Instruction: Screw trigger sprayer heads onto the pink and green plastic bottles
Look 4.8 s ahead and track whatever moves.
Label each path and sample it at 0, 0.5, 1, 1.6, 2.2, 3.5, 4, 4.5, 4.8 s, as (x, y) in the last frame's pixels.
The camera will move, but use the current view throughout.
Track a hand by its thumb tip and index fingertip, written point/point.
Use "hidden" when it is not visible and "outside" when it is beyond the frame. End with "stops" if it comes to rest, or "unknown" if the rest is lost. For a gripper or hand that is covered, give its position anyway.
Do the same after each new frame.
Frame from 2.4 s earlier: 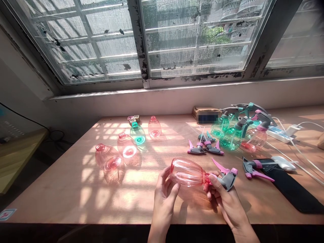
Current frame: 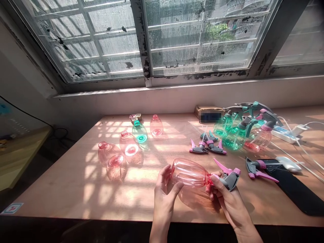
pink plastic bottle: (190, 173) (190, 172) (191, 171) (191, 171) (190, 172) (188, 172) (178, 176) stops
pink and gray trigger sprayer head: (229, 180) (229, 178) (231, 178) (228, 178) (228, 178) (226, 179) (215, 189) stops
left hand: (180, 180)/(170, 166) (181, 180)/(171, 166) (182, 181)/(174, 166) (180, 179)/(169, 164) (182, 182)/(169, 164) (180, 178)/(174, 166) (171, 173)/(165, 162) (177, 178)/(165, 162) (176, 179)/(165, 162)
right hand: (211, 175)/(214, 179) (211, 175)/(214, 179) (211, 175)/(215, 179) (210, 176)/(213, 180) (210, 176)/(214, 179) (208, 178)/(211, 177) (195, 191)/(198, 188) (196, 187)/(198, 196) (197, 188)/(198, 194)

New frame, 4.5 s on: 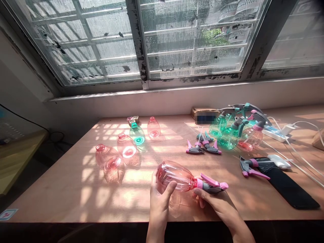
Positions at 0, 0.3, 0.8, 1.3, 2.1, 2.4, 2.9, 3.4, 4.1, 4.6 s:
pink plastic bottle: (175, 176) (175, 176) (175, 176) (173, 179) (173, 177) (173, 177) (174, 179) (170, 175) (188, 178) hidden
pink and gray trigger sprayer head: (211, 186) (211, 186) (211, 192) (208, 197) (209, 193) (208, 196) (211, 193) (203, 178) (226, 180) hidden
left hand: (174, 178)/(163, 163) (173, 179)/(162, 163) (171, 177)/(161, 164) (166, 177)/(155, 164) (168, 174)/(161, 164) (166, 174)/(162, 165) (168, 175)/(161, 166) (161, 174)/(152, 163) (176, 179)/(182, 170) (182, 183)/(187, 179)
right hand: (192, 186)/(194, 195) (193, 187)/(194, 194) (203, 190)/(194, 179) (189, 198)/(186, 187) (196, 193)/(191, 181) (190, 196)/(186, 184) (195, 192)/(186, 183) (193, 184)/(190, 172) (209, 182)/(213, 183) unknown

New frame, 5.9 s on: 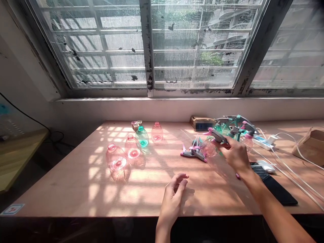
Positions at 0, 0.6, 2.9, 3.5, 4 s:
pink plastic bottle: (209, 147) (215, 152) (217, 152) stops
pink and gray trigger sprayer head: (219, 138) (223, 134) (226, 133) stops
pink plastic bottle: (114, 155) (114, 155) (175, 171) (176, 172) (180, 171)
pink and gray trigger sprayer head: (200, 156) (200, 156) (240, 182) (203, 184) (206, 183)
left hand: (186, 179)/(189, 176) (186, 179)/(189, 177) (171, 178)/(169, 163) (171, 174)/(160, 164) (177, 175)/(165, 163)
right hand: (213, 140)/(215, 139) (217, 137)/(222, 133) (232, 176)/(230, 175) (195, 180)/(192, 178) (195, 180)/(194, 179)

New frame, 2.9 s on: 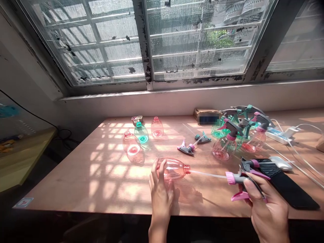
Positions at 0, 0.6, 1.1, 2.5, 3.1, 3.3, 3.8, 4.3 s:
pink plastic bottle: (172, 169) (174, 171) (177, 169) (177, 167) (177, 169) (177, 169) (179, 167) (180, 168)
pink and gray trigger sprayer head: (245, 184) (202, 185) (205, 185) (203, 184) (203, 184) (204, 185) (207, 183) (208, 182)
left hand: (169, 177)/(166, 161) (168, 173)/(157, 162) (175, 174)/(163, 160) (180, 176)/(162, 162) (177, 172)/(161, 163) (176, 172)/(161, 162) (179, 178)/(164, 160) (179, 176)/(165, 160)
right hand: (236, 176)/(234, 173) (194, 180)/(192, 176) (193, 180)/(193, 178) (191, 181)/(193, 176) (192, 182)/(193, 176) (194, 180)/(194, 177) (196, 178)/(196, 175) (196, 178)/(196, 176)

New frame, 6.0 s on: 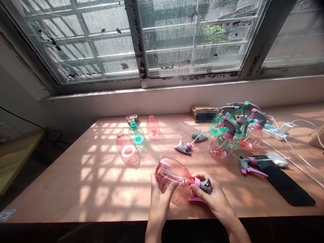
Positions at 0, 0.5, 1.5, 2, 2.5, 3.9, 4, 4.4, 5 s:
right hand: (191, 183)/(192, 180) (193, 180)/(194, 178) (193, 180)/(193, 178) (191, 182)/(193, 178) (194, 179)/(195, 175) (191, 182)/(192, 178) (191, 181)/(192, 179) (194, 180)/(195, 178) (193, 180)/(194, 177)

